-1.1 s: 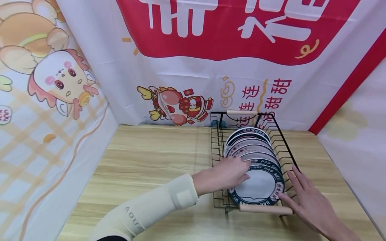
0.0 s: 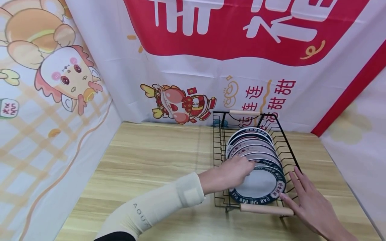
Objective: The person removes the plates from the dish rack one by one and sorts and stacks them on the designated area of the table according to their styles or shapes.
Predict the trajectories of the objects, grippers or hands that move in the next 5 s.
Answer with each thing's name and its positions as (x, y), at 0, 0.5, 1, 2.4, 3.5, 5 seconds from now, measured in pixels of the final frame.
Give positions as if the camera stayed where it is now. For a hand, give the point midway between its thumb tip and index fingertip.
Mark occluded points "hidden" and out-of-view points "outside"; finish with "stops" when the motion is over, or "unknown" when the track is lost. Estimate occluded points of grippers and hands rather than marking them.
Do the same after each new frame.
white plate with teal lettered rim: (257, 184) (252, 172) (228, 136) (191, 137) (190, 141) (189, 141)
left hand: (244, 172) (239, 160) (206, 132) (176, 140) (173, 144) (181, 127)

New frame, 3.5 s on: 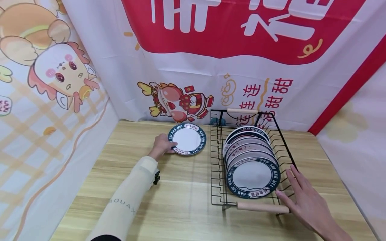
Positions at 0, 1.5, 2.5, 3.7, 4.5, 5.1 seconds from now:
left hand: (171, 143) (178, 126) (232, 152) (243, 163) (241, 162) (239, 158)

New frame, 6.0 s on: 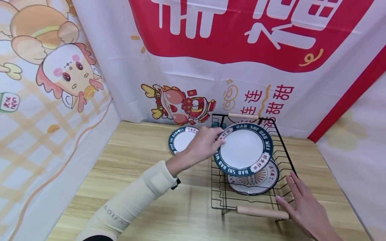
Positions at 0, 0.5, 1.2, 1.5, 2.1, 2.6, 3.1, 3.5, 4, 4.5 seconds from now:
white plate with teal lettered rim: (242, 149) (216, 129) (184, 133) (181, 137) (185, 141) (186, 141) stops
left hand: (223, 139) (195, 122) (166, 131) (165, 137) (167, 140) (168, 140) (169, 142) (170, 143) (175, 136) (193, 129)

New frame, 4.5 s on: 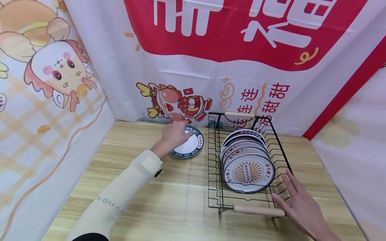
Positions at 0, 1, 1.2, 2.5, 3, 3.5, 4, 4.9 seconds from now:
white plate with orange sunburst: (249, 173) (249, 173) (249, 173) (248, 172) (251, 167) (249, 157) (232, 144) (155, 123)
left hand: (190, 129) (238, 159) (239, 161) (237, 161) (235, 160) (231, 154) (214, 139) (138, 126)

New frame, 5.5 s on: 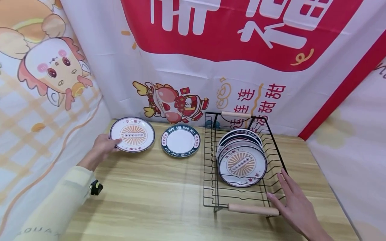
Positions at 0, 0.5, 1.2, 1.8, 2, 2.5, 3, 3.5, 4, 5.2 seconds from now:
white plate with orange sunburst: (132, 135) (131, 139) (131, 142) stops
left hand: (118, 140) (118, 146) (117, 151) (110, 149) (110, 142) (144, 124) (182, 127) (215, 142) (228, 154) (232, 154)

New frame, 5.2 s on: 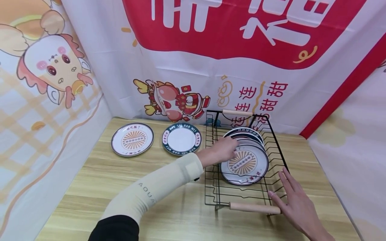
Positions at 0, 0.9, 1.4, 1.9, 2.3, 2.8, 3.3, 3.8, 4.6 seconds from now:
white plate with orange sunburst: (244, 164) (246, 159) (246, 150) (236, 141) (210, 130) (179, 126) (146, 126) (127, 131) (123, 139)
left hand: (234, 152) (233, 150) (230, 144) (217, 137) (192, 129) (161, 124) (129, 127) (111, 138) (108, 146)

